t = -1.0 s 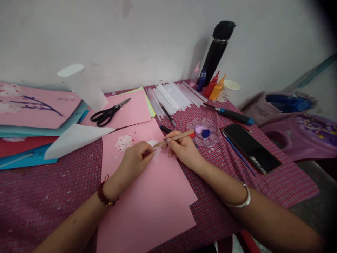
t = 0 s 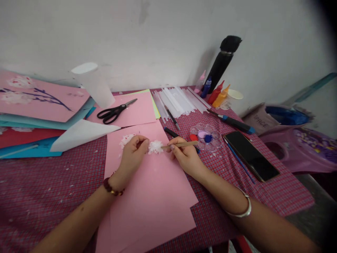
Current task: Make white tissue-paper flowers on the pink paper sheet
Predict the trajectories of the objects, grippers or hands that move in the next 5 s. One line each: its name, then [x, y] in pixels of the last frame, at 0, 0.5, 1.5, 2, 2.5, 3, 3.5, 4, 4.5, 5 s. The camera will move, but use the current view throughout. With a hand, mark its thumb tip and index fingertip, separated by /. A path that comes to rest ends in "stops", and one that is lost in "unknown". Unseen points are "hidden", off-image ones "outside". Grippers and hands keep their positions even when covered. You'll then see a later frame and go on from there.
wooden stick tool: [181, 145] [179, 147] [214, 151] [216, 189] [212, 189] [207, 190] stops
white tissue sheet: [82, 134] [82, 134] [82, 134] [82, 134] [82, 134] [79, 138] [105, 238] [120, 240] [121, 243] [119, 238]
left hand: [149, 141]/[149, 146] [147, 143]/[148, 145] [139, 134]/[145, 137] [81, 225]/[86, 217] [21, 225]/[30, 232] [55, 157]/[55, 162] outside outside outside outside
right hand: [171, 145]/[168, 147] [170, 147]/[170, 150] [196, 151]/[186, 151] [217, 182]/[204, 181] unknown

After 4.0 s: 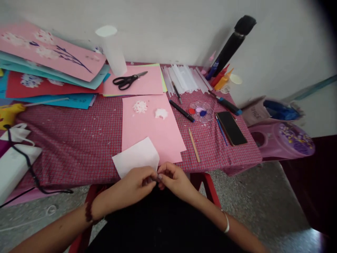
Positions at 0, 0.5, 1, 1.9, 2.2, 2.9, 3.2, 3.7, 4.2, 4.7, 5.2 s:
white tissue sheet: [136, 159] [139, 157] [137, 156] [142, 165] [143, 166] [147, 173] [149, 172] [149, 171] [146, 171] stops
left hand: [154, 185]/[157, 186] [158, 172]/[154, 181] [155, 173]/[153, 180] [156, 186]/[158, 193] [162, 190]/[162, 195] [167, 191]/[168, 194] [174, 187]/[173, 190] [172, 187]/[171, 191] [169, 188]/[167, 192] [166, 189]/[167, 193] [166, 189]/[166, 194]
right hand: [156, 176]/[158, 175] [157, 173]/[158, 172] [159, 174]/[158, 173] [163, 187]/[163, 186] [167, 190]/[166, 189] [171, 189]/[171, 187] [173, 191]/[175, 183] [173, 189]/[175, 187] [173, 189]/[171, 188] stops

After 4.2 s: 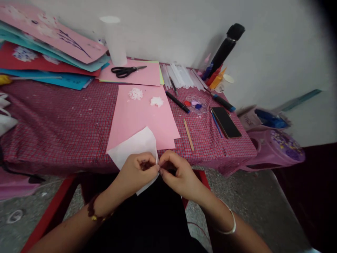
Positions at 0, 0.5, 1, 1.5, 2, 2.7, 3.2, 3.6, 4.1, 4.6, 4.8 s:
left hand: [158, 167]/[156, 172] [155, 169]/[155, 174] [155, 169]/[154, 176] [155, 172]/[159, 178] [157, 171]/[159, 177] [156, 173]/[161, 177] [156, 174]/[158, 179] [160, 174]/[159, 179] [158, 175]/[159, 181] stops
right hand: [162, 170]/[160, 168] [161, 168]/[158, 168] [162, 170]/[159, 169] [164, 170]/[161, 170] [165, 173]/[162, 172] [164, 170]/[163, 173] stops

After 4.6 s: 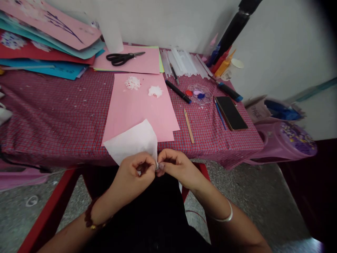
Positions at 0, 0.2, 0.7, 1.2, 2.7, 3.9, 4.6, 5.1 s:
white tissue sheet: [133, 145] [133, 145] [133, 146] [133, 146] [126, 149] [131, 117] [132, 116] [129, 108]
left hand: [153, 167]/[155, 173] [153, 168]/[156, 173] [153, 166]/[153, 172] [155, 168]/[155, 170] [148, 159]/[148, 168] [142, 98]/[138, 102] [139, 99]/[135, 103] [128, 88]/[125, 95]
right hand: [157, 167]/[159, 166] [157, 166]/[160, 166] [156, 166]/[158, 167] [156, 170]/[159, 166] [151, 165]/[153, 162] [143, 99]/[142, 95] [143, 103]/[144, 99] [145, 97]/[146, 96]

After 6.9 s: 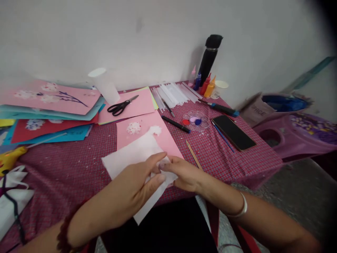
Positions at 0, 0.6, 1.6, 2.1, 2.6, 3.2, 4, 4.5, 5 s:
white tissue sheet: [138, 162] [148, 182] [150, 185] [148, 186] [144, 172] [139, 167] [147, 162] [142, 165] [143, 163]
left hand: [162, 177]/[169, 156] [145, 170]/[140, 179] [140, 179]/[127, 191] [136, 174]/[126, 185] [126, 175]/[123, 186] [120, 177]/[122, 182] [144, 169]/[145, 174] [134, 189]/[141, 187] [129, 166]/[136, 162]
right hand: [160, 165]/[157, 168] [152, 171]/[155, 179] [154, 167]/[157, 171] [158, 167]/[162, 168] [159, 154]/[160, 154] [159, 152]/[159, 152] [157, 166]/[155, 152] [163, 170]/[154, 151] [161, 164]/[156, 146]

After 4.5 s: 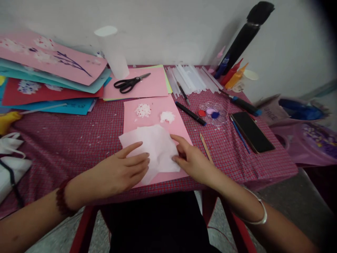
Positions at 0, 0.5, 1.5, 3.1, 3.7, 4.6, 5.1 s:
white tissue sheet: [152, 152] [153, 150] [155, 161] [154, 161] [153, 141] [145, 140] [148, 154]
left hand: [142, 176]/[150, 175] [137, 151]/[145, 148] [145, 136]/[139, 136] [152, 141]/[132, 145] [126, 129]/[123, 139] [99, 133]/[101, 139] [92, 140]/[99, 147]
right hand: [174, 161]/[166, 139] [172, 154]/[168, 134] [155, 133]/[156, 135] [162, 138]/[169, 141] [180, 122]/[184, 130] [195, 118]/[197, 126] [198, 121]/[200, 125]

